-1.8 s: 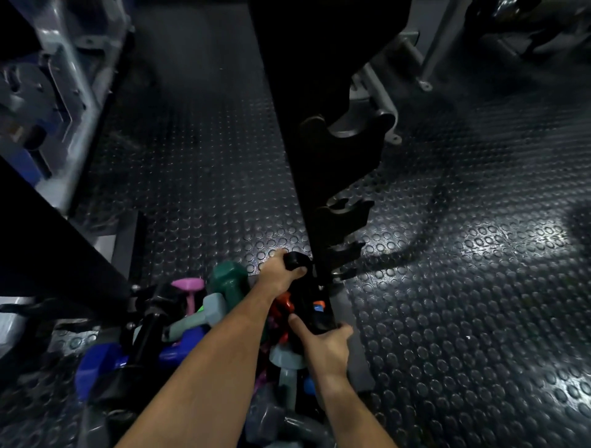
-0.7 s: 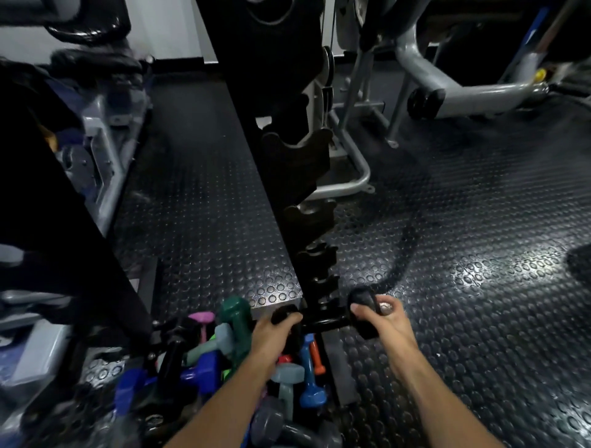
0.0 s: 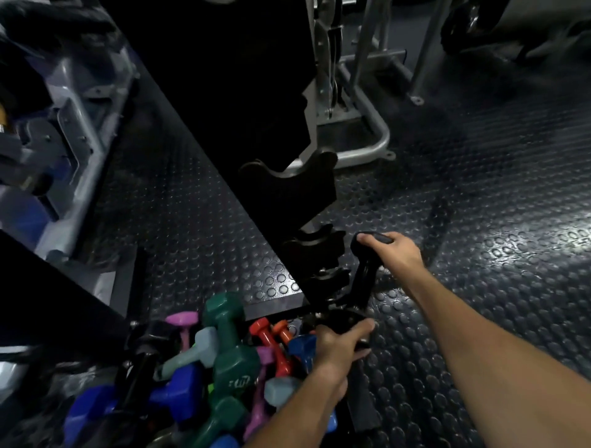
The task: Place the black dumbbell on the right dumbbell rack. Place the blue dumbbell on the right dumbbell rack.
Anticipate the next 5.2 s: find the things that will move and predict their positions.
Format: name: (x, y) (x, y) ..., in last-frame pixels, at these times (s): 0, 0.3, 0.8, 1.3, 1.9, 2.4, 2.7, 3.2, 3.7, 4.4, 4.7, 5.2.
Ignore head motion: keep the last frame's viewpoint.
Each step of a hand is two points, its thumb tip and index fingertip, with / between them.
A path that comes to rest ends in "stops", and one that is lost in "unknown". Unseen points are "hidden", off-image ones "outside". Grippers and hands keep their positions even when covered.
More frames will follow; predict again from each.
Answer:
black dumbbell: (358, 285) (356, 277) (349, 275) (335, 283) (338, 292) (336, 316) stops
dark blue dumbbell: outside outside outside outside outside outside outside outside outside outside outside (335, 410)
left hand: (375, 325)/(354, 322) (366, 305)/(355, 310) (366, 295)/(360, 302) (346, 304)/(347, 311) (341, 297)/(333, 306) (300, 329)/(292, 315) (270, 371)/(278, 362) outside outside outside outside outside/(288, 436)
right hand: (358, 234)/(370, 242) (344, 220)/(362, 228) (347, 225)/(346, 227) (334, 238)/(330, 244) (353, 229)/(350, 236) (363, 366)/(364, 363) (327, 438)/(334, 425) outside outside outside outside (351, 361)/(385, 343)

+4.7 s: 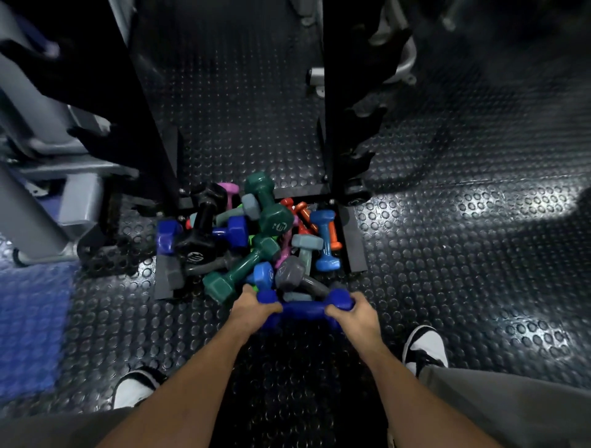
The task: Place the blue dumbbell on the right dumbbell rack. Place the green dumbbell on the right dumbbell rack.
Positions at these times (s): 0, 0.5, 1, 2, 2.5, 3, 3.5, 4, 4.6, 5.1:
dark blue dumbbell: (305, 309) (360, 224) (393, 160) (371, 126) (369, 126) (362, 138) stops
dark green dumbbell: (268, 203) (268, 203) (268, 203) (268, 203) (268, 203) (268, 203) (268, 203) (270, 200) (271, 200) (293, 191)
left hand: (282, 306)/(261, 298) (358, 270)/(323, 243) (394, 210)/(369, 200) (377, 162)/(374, 168) (383, 154)/(359, 168) (339, 207)/(324, 198) (270, 170)/(255, 164) (273, 184)/(259, 178) (275, 184)/(263, 177) (287, 169)/(271, 166)
right hand: (327, 311)/(339, 303) (372, 201)/(394, 196) (409, 125)/(410, 133) (372, 98)/(363, 96) (373, 100)/(369, 92) (403, 162)/(404, 159) (281, 211)/(292, 213) (256, 206)/(285, 208) (262, 216)/(283, 213) (291, 211)/(315, 201)

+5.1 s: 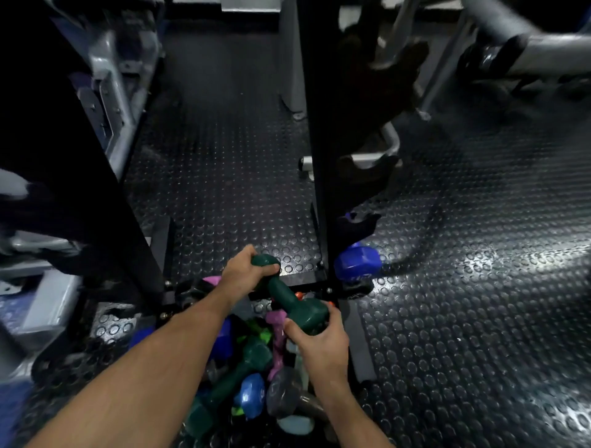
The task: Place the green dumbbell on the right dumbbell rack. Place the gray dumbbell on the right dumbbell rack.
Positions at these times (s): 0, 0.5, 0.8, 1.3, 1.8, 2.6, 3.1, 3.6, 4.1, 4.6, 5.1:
dark green dumbbell: (286, 295) (327, 278) (356, 268) (398, 212) (382, 189) (365, 189) (357, 196) (359, 198) (364, 215) stops
left hand: (280, 268)/(262, 265) (306, 257)/(292, 259) (334, 247)/(307, 252) (421, 274)/(395, 262) (429, 230)/(398, 237) (398, 211)/(378, 216) (386, 213)/(366, 229) (396, 217)/(344, 229) (330, 281)/(297, 271) (298, 370)/(280, 360) (312, 414)/(286, 365)
right hand: (283, 323)/(310, 308) (356, 292)/(385, 268) (406, 258)/(419, 235) (427, 127)/(428, 155) (393, 129)/(384, 143) (396, 109)/(371, 133) (376, 119)/(366, 140) (383, 121)/(359, 139) (422, 215)/(407, 216) (370, 356)/(368, 359) (346, 388)/(349, 398)

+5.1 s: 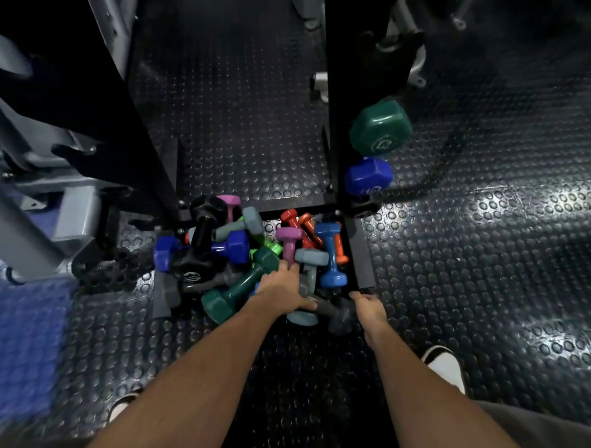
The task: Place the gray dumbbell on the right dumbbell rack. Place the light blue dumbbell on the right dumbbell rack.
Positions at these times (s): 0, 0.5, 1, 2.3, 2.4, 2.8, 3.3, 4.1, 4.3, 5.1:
gray dumbbell: (322, 308) (321, 305) (341, 281) outside outside outside outside (397, 46) stops
left hand: (317, 308)/(295, 272) (301, 318)/(295, 271) (320, 296)/(311, 257) (505, 6)/(430, 61) outside/(420, 50) outside/(435, 33) outside/(389, 39) (348, 164)/(311, 150) (302, 218)/(286, 209) (319, 262)/(313, 251)
right hand: (348, 293)/(350, 301) (332, 306)/(339, 315) (361, 283)/(369, 290) outside outside outside outside (477, 75)/(459, 83) (408, 190)/(397, 192) (324, 301)/(321, 300)

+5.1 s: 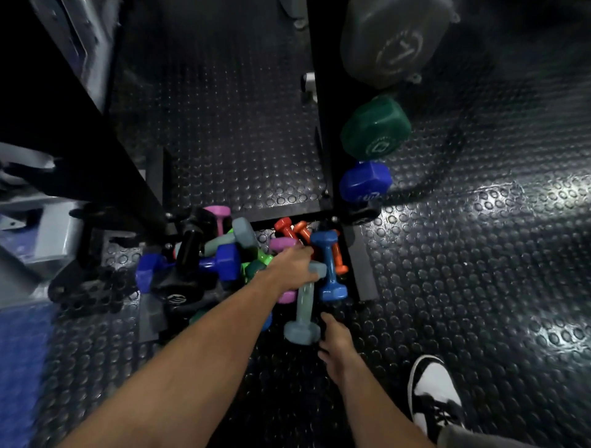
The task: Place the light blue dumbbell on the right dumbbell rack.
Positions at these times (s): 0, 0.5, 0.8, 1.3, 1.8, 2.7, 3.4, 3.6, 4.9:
pale blue dumbbell: (306, 303) (305, 304) (304, 305) (316, 293) (335, 266) (483, 58) hidden outside outside
left hand: (315, 275)/(309, 263) (322, 288)/(312, 260) (314, 281)/(309, 263) (310, 273)/(301, 249) (312, 255)/(296, 236) (416, 166)/(363, 71) unknown
right hand: (323, 317)/(320, 315) (317, 320)/(312, 321) (304, 323)/(302, 326) (328, 311)/(336, 319) (362, 269)/(372, 271) (551, 15)/(553, 18) unknown

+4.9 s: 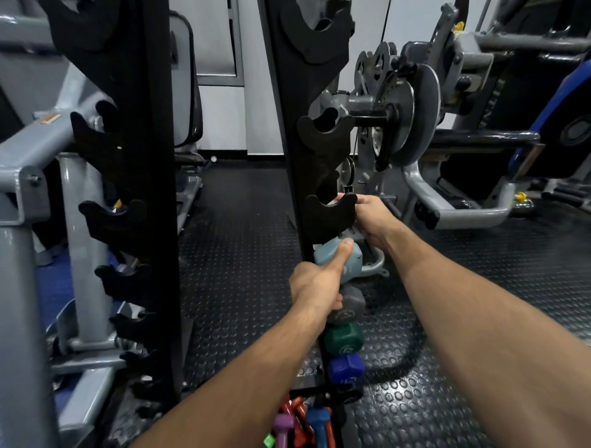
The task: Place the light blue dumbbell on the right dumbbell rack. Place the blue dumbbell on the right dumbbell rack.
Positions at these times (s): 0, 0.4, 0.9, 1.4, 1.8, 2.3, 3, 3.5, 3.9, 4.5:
small medium-blue dumbbell: (319, 429) (319, 429) (319, 429) (319, 429) (319, 429) (319, 429) (312, 413) (314, 439) outside (407, 350)
left hand: (351, 239)/(337, 271) (355, 285)/(315, 280) (303, 405)/(271, 368) outside outside/(282, 432) (317, 428)/(313, 409) (320, 431)/(319, 417) (310, 417)/(308, 392) (318, 414)/(316, 362) (348, 354)/(318, 313)
right hand: (340, 211)/(330, 207) (374, 229)/(372, 212) (388, 356)/(395, 344) (337, 447)/(346, 434) outside outside outside outside (380, 405)/(389, 398) (400, 284)/(415, 270)

